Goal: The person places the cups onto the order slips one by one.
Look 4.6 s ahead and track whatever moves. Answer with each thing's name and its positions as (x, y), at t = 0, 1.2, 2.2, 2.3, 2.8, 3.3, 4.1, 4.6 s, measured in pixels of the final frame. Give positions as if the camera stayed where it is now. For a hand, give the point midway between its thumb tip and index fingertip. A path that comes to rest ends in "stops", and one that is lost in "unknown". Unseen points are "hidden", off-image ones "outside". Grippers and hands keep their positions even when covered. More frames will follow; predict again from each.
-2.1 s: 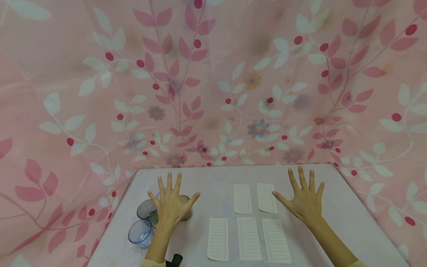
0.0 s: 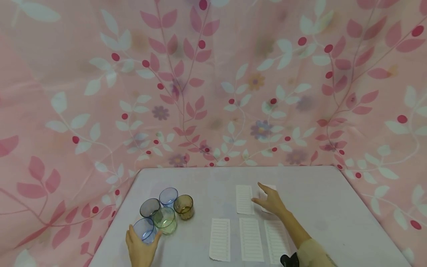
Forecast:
blue glass cup: (145, 231) (144, 231) (144, 231) (144, 231) (144, 231) (144, 232) (140, 228) (138, 221)
left hand: (142, 231) (139, 233) (139, 235) (139, 235) (139, 235) (139, 235) (135, 231) (133, 223)
right hand: (255, 192) (246, 203) stops

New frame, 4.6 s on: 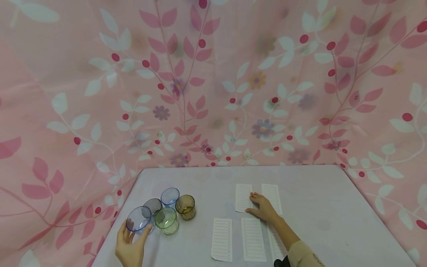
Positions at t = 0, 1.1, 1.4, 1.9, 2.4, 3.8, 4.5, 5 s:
blue glass cup: (139, 221) (157, 202) (162, 199) (170, 195) (179, 190) (193, 180) (202, 178) (210, 177)
left hand: (135, 224) (152, 204) (157, 201) (166, 197) (175, 191) (189, 181) (198, 178) (206, 177)

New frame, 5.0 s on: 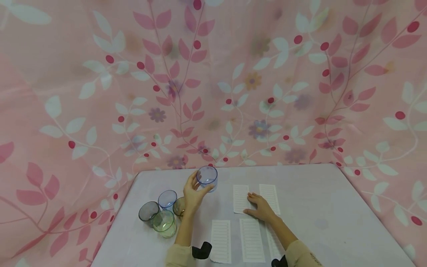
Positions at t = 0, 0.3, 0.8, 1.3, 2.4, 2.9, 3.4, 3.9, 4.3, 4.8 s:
blue glass cup: (207, 179) (212, 179) (219, 181) (226, 183) (240, 189) stops
left hand: (204, 178) (208, 179) (215, 181) (223, 183) (237, 188) (238, 191) (238, 191) (238, 190) (238, 191) (234, 192)

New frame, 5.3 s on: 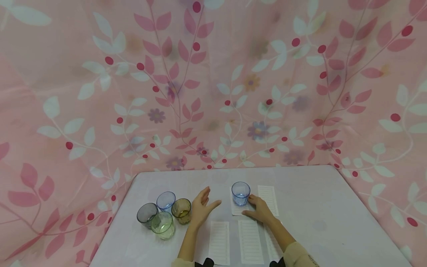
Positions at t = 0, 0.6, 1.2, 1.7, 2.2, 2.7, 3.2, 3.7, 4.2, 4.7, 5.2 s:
left hand: (213, 195) (166, 203) (138, 222) (139, 228) (144, 228) (149, 228) (156, 229) (158, 228) (159, 227) (158, 226) (156, 220)
right hand: (244, 207) (244, 207) (244, 207) (246, 205) (264, 199) (271, 204) (271, 206) unknown

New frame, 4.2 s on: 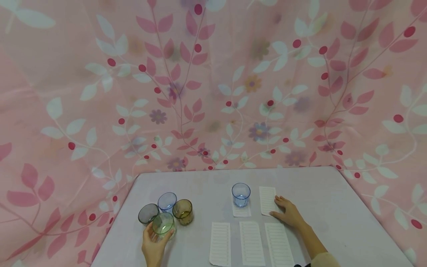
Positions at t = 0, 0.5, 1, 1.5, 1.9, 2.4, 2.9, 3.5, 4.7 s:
green glass cup: (164, 225) (163, 224) (162, 218) (162, 213) (162, 207) (168, 202) (181, 197) (192, 192) (217, 181)
left hand: (160, 228) (159, 226) (158, 221) (157, 216) (157, 210) (164, 204) (176, 199) (188, 194) (213, 182)

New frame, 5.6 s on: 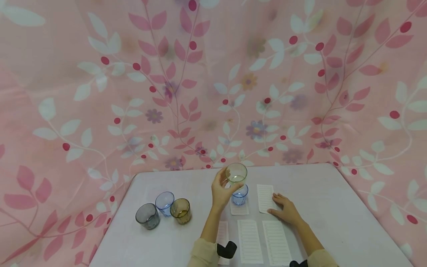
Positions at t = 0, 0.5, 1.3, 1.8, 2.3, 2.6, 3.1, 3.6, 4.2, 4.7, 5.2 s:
green glass cup: (236, 176) (246, 174) (259, 179) (264, 185) (268, 190) stops
left hand: (233, 176) (243, 175) (257, 177) (262, 184) (267, 190) (266, 192) (267, 192) (267, 192) (264, 195) (252, 202) (217, 216)

